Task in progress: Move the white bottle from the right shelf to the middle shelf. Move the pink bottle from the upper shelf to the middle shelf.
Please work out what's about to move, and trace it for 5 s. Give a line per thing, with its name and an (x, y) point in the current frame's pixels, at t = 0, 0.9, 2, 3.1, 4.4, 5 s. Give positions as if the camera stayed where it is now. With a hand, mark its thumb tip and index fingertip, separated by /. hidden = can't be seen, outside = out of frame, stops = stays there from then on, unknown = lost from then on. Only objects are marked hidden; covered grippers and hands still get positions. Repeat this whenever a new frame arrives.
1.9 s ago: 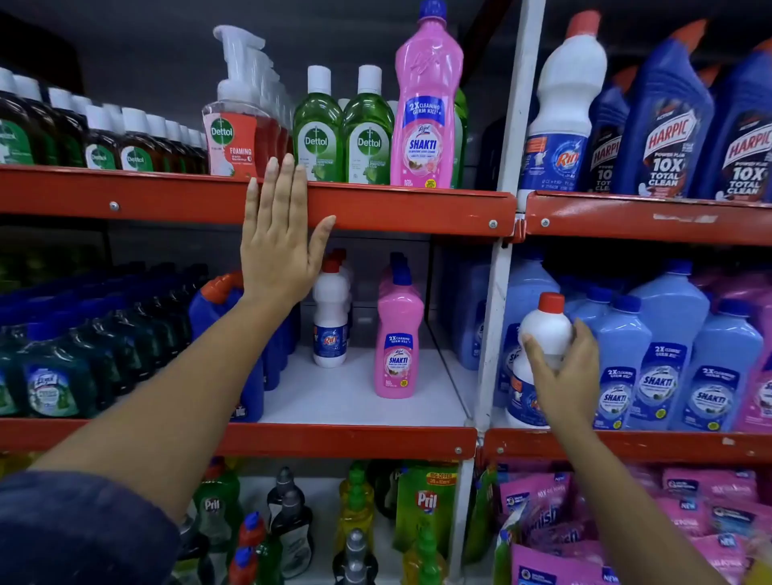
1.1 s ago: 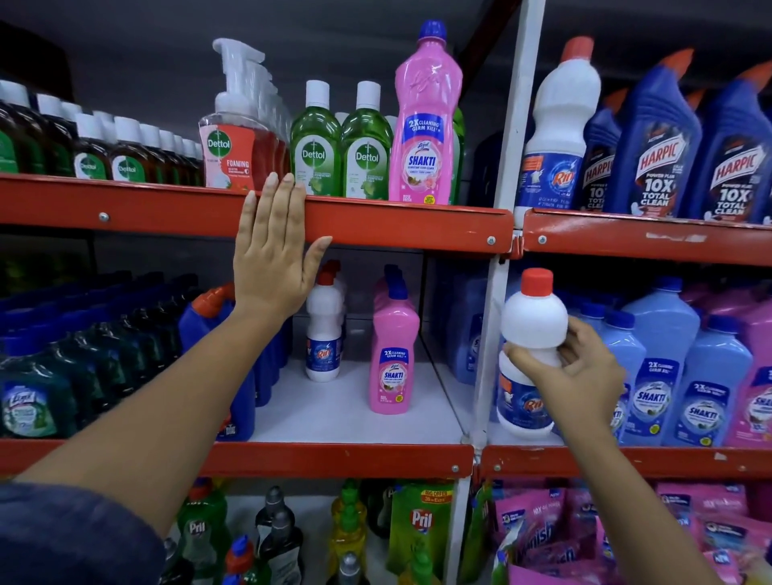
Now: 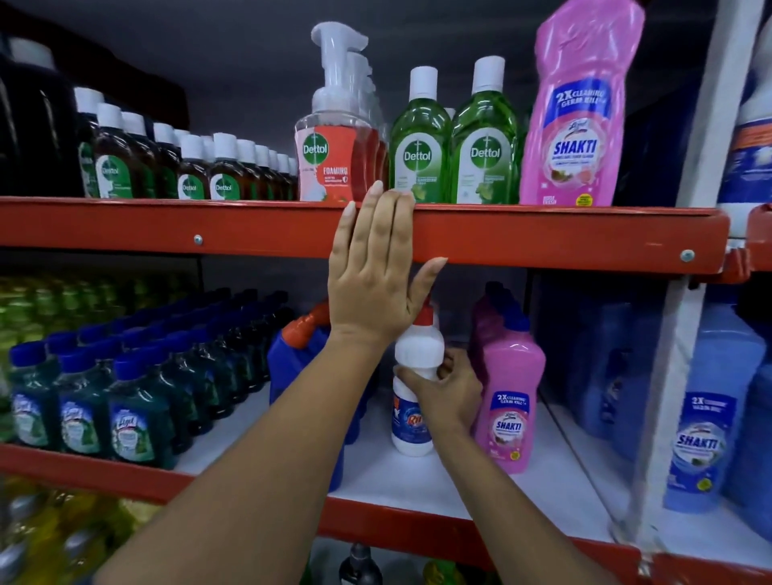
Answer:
white Rin bottle with red cap: (753, 139) (753, 139) outside (504, 368) (420, 408) (420, 408)
right hand: (397, 369)/(433, 358) (494, 414)/(544, 345) outside (472, 384)/(507, 351) (460, 425)/(523, 358) (587, 153)/(640, 114)

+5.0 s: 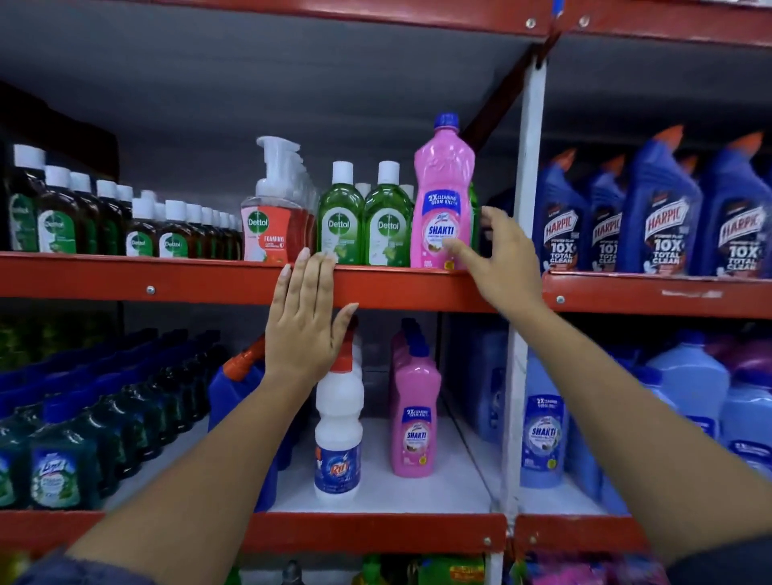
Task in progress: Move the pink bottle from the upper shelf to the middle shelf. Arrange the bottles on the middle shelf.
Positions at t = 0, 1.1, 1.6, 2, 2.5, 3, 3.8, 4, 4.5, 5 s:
pink Shakti bottle with blue cap: (443, 197) (482, 252) (435, 417) (426, 416) (422, 428) stops
left hand: (348, 295)/(320, 253) (350, 292)/(319, 251) (349, 294)/(318, 252) (348, 295)/(317, 252) (348, 295)/(317, 253) (398, 407)/(370, 370) (405, 442)/(420, 441) (390, 446)/(409, 440) (294, 436)/(338, 440) (277, 438)/(330, 439)
right hand: (445, 237)/(478, 212) (497, 281)/(486, 270) (447, 457)/(444, 423) (434, 447)/(434, 422) (430, 460)/(430, 435) (444, 461)/(451, 439) (444, 456)/(441, 434) (451, 459)/(454, 435) (352, 440)/(338, 437) (350, 445)/(343, 442)

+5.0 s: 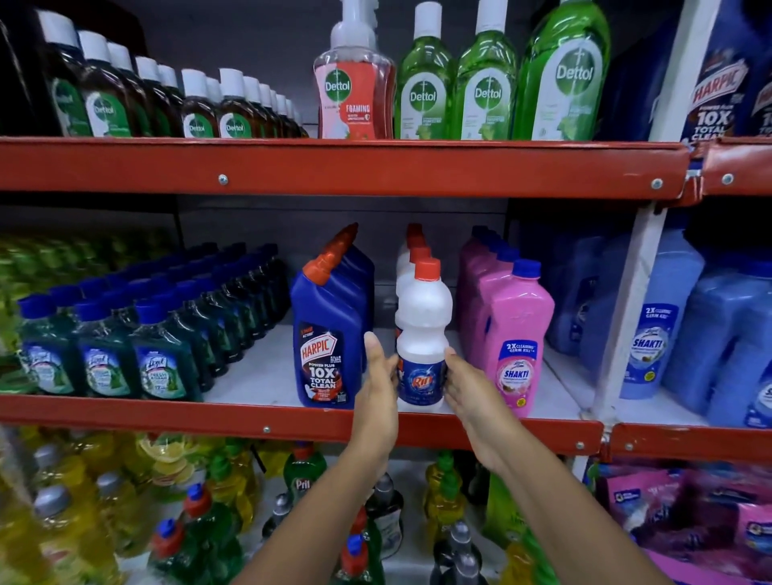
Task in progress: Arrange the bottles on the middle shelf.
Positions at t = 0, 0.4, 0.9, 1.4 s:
left hand: (374, 339)/(419, 344) (349, 355)/(389, 361) (269, 346)/(311, 353) (280, 356)/(314, 361)
right hand: (441, 350)/(429, 348) (441, 361)/(443, 346) (345, 366)/(342, 362) (342, 368)/(335, 370)

